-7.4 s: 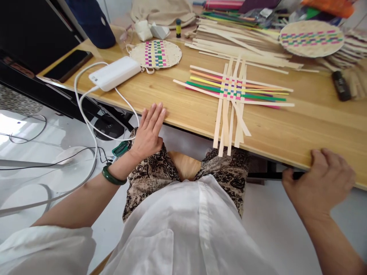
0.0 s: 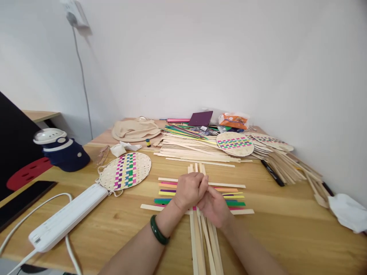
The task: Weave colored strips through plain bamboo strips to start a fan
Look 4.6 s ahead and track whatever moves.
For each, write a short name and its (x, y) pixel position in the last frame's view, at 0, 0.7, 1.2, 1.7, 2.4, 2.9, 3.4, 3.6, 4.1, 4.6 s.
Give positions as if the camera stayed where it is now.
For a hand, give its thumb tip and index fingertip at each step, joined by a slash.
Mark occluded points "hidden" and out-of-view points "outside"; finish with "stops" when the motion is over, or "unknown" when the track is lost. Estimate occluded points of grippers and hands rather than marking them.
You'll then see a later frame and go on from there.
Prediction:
left hand: (206, 177)/(202, 188) (206, 178)/(208, 184) (201, 176)/(202, 175) (199, 191)/(199, 181) (200, 192)/(198, 183) (200, 192)/(198, 183) (201, 191)/(198, 183) (202, 191)/(198, 183) (206, 195)/(200, 182) (208, 195)/(202, 182)
right hand: (201, 183)/(197, 187) (200, 183)/(203, 192) (212, 182)/(206, 180) (205, 188)/(197, 186) (235, 198)/(224, 193) (339, 261)/(321, 252) (333, 261)/(318, 254) (335, 264)/(319, 255) (334, 260)/(323, 260) (333, 261)/(318, 257)

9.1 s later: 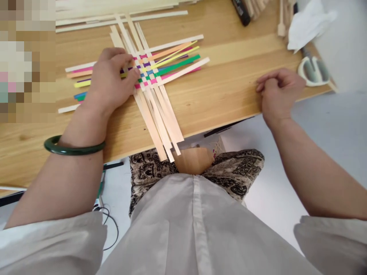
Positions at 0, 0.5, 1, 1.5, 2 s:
left hand: (146, 74)/(135, 60) (148, 73)/(136, 57) (146, 75)/(137, 56) (145, 76)/(136, 56) (147, 76)/(140, 55)
right hand: (268, 78)/(256, 82) (267, 84)/(257, 84) (267, 86)/(257, 84) (267, 86)/(256, 84) (267, 83)/(256, 84)

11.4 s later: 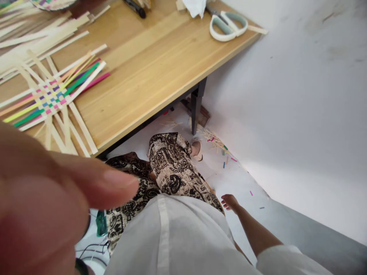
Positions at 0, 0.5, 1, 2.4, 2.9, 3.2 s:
right hand: (218, 197)/(220, 198) (213, 184)/(214, 185) (203, 149)/(201, 146) (146, 193)/(147, 193) unknown

